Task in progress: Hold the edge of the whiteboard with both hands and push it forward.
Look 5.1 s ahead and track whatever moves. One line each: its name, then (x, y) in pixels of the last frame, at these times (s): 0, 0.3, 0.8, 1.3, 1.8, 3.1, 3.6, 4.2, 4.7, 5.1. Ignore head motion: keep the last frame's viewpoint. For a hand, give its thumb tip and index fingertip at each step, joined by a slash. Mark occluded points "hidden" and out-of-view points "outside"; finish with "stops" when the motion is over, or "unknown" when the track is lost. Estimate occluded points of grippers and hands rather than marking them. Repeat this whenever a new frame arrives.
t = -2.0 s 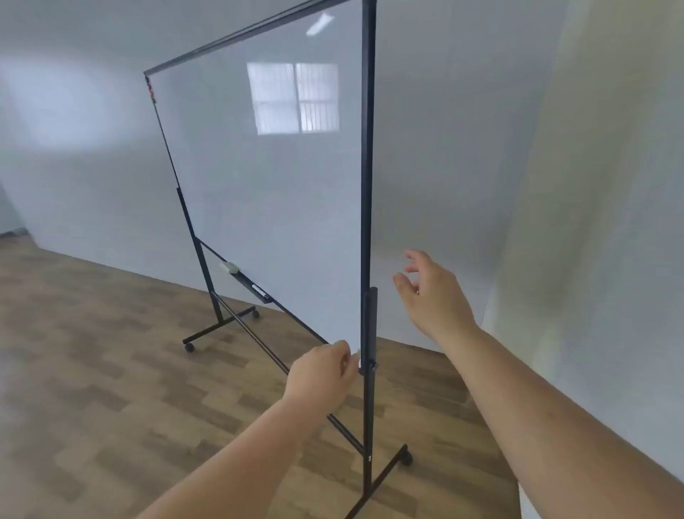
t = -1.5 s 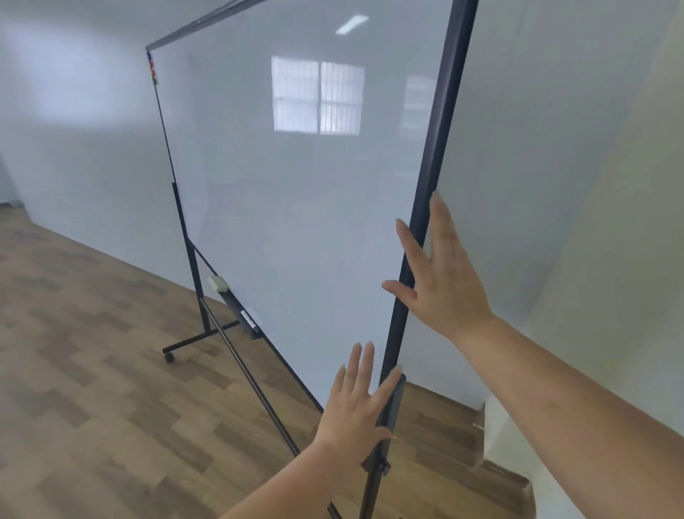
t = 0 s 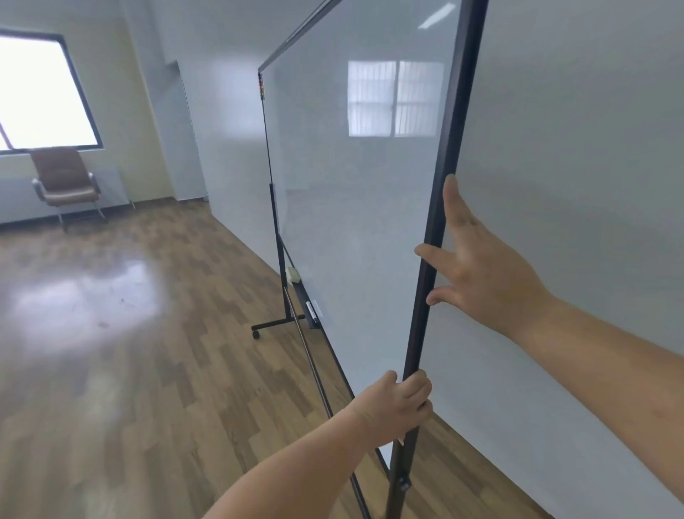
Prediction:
wheeled whiteboard with black frame: (337, 203) (350, 193) (335, 177) (314, 166) (305, 166) (258, 154) (245, 149) (226, 146) (219, 145) (213, 143)
left hand: (386, 429)/(405, 403) (384, 377)/(397, 357) (368, 314)/(380, 299) (367, 281)/(357, 255) (338, 252)/(319, 225) (286, 214)/(272, 194) (270, 202)/(256, 183) (252, 191)/(239, 175) (241, 186)/(229, 171) (233, 181)/(222, 167)
right hand: (430, 304)/(432, 258) (416, 264)/(419, 232) (389, 219)/(389, 197) (357, 197)/(357, 180) (321, 176)/(329, 150) (274, 165)/(273, 162) (258, 159)/(258, 156) (241, 154)/(240, 152) (230, 150)/(229, 148) (223, 147)/(223, 146)

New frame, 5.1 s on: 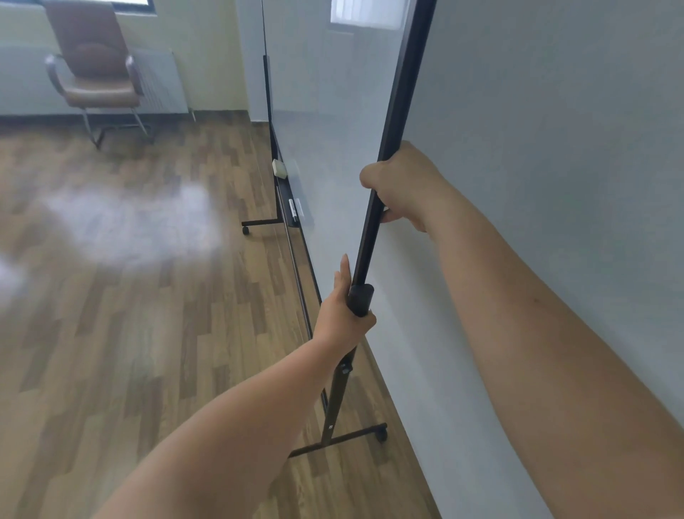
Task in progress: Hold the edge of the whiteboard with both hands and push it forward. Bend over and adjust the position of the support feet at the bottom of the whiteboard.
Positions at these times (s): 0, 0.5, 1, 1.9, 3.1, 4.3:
wheeled whiteboard with black frame: (326, 123) (293, 80) (276, 55) (281, 58) (279, 96) (315, 258)
left hand: (368, 313)/(339, 251) (334, 227)/(311, 177) (311, 175)/(292, 132) (304, 136)/(288, 98) (274, 178)/(273, 174) (268, 317)/(257, 308)
right hand: (373, 182)/(377, 179) (330, 115)/(331, 108) (304, 77)/(302, 72) (294, 49)/(295, 46) (300, 116)/(315, 116) (331, 296)/(341, 294)

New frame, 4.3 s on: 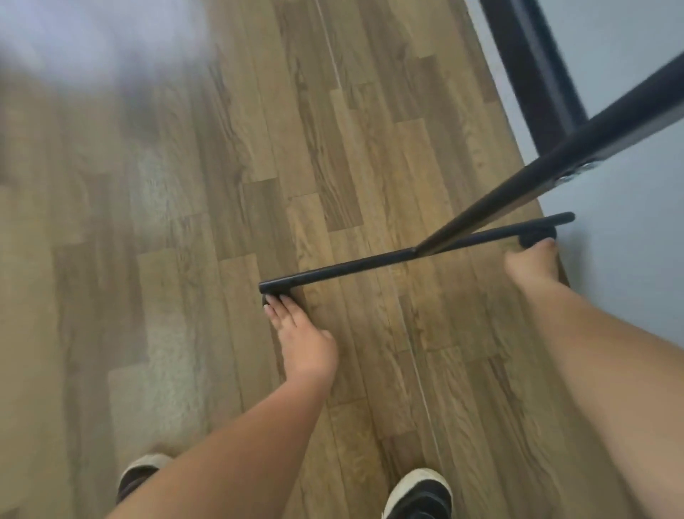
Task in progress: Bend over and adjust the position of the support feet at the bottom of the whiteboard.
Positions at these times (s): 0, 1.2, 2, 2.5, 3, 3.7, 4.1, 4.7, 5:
wheeled whiteboard with black frame: (566, 118) (565, 136) outside outside outside outside outside outside outside
right hand: (515, 253)/(545, 244) (464, 277)/(500, 260) unknown

